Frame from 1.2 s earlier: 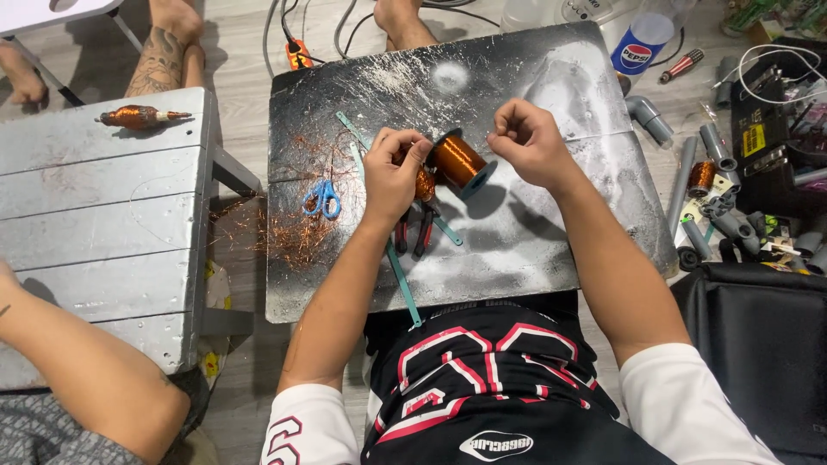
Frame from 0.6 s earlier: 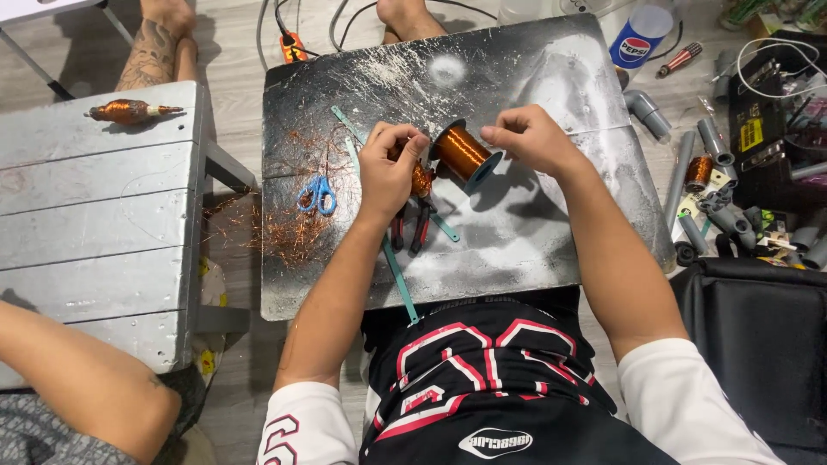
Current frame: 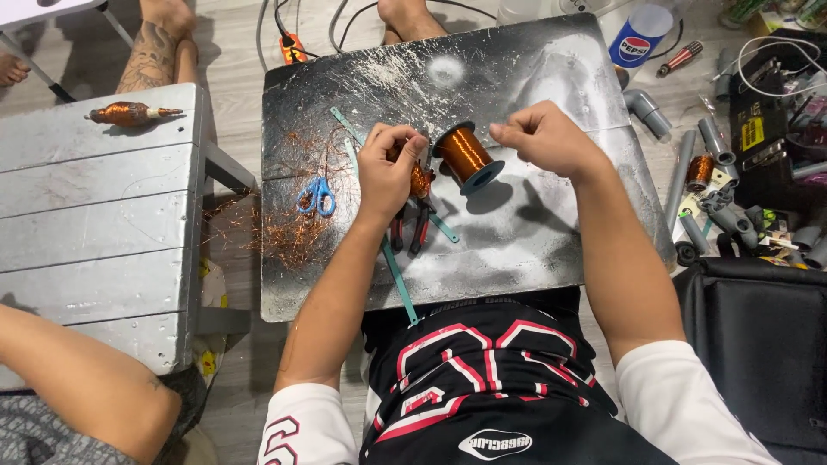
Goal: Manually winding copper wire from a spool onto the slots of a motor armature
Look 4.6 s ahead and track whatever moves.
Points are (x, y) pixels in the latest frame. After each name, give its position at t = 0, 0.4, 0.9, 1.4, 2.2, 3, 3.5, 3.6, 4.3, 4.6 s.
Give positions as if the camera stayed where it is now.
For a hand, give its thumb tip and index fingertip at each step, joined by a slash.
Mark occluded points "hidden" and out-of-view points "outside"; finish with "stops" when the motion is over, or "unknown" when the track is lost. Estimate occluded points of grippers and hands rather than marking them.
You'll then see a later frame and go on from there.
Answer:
copper wire spool with blue ends: (467, 158) (467, 158) (456, 168) (449, 174) (464, 155) (454, 161) (453, 155) (454, 155) (472, 150) (465, 142)
right hand: (492, 130)/(526, 158) (479, 145)/(497, 153) (465, 137)/(457, 126) (449, 151)/(447, 146) (458, 152)/(455, 134) (463, 156)/(452, 123) (447, 181)/(438, 122) (445, 184)/(435, 122) (455, 169)/(450, 135) (435, 158)/(440, 127)

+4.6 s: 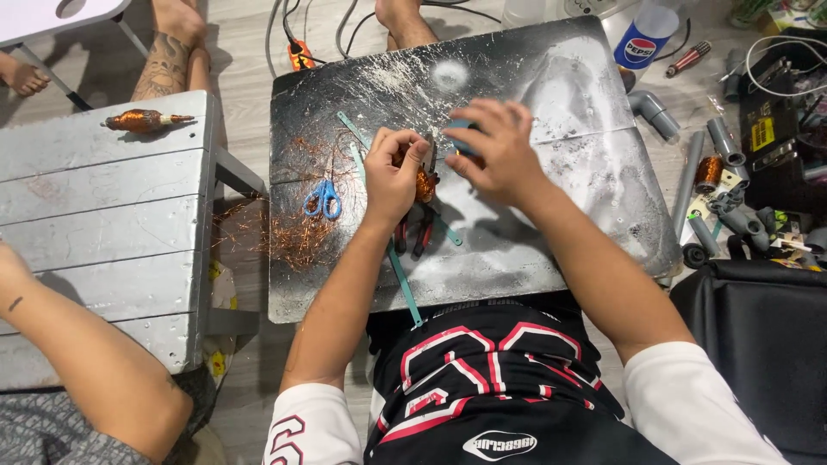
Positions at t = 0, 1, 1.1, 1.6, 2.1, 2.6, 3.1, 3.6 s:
copper wire spool with blue ends: (468, 145) (470, 140) (470, 140) (476, 143) (533, 100) (548, 108) (528, 125) (517, 130)
right hand: (438, 160)/(444, 130) (465, 131)/(457, 141) (465, 131)/(456, 133) (458, 154)/(459, 112) (544, 78)/(558, 55) (568, 82)/(568, 63) (534, 110)/(543, 79) (510, 125)/(525, 90)

